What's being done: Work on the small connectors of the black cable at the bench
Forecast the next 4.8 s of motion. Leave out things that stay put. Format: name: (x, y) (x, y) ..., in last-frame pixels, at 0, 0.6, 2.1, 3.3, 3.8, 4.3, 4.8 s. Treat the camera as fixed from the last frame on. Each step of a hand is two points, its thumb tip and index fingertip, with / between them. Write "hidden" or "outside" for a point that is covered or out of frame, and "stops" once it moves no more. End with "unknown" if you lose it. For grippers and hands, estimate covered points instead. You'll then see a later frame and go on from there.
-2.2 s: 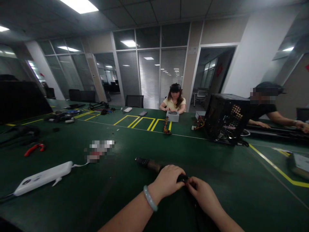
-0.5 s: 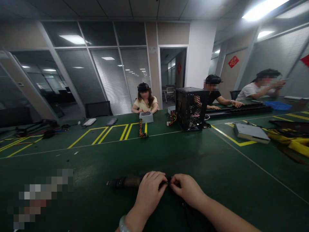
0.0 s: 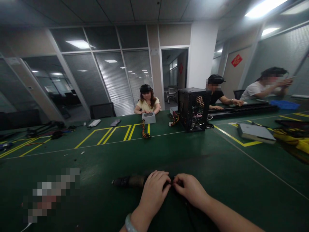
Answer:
black cable with small connectors: (188, 211) (190, 211) (191, 218) (188, 212) (188, 210) (189, 211) (192, 221)

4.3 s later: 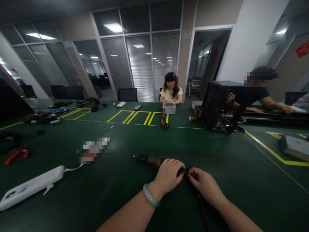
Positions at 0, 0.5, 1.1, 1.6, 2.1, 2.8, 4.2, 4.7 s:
black cable with small connectors: (201, 203) (203, 212) (205, 222) (208, 230) outside (206, 225) (202, 222) (203, 221)
right hand: (190, 175)/(188, 178) (190, 176)/(189, 177) (190, 176)/(189, 177) (190, 177)/(189, 178) (190, 177)/(188, 177) (189, 176)/(188, 177) (196, 171)/(199, 175) (189, 178)/(189, 177)

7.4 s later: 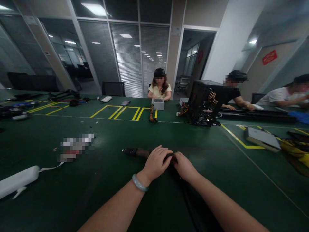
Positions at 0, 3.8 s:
black electric screwdriver: (145, 153) (249, 162)
right hand: (173, 160)/(171, 160) (258, 175)/(265, 165)

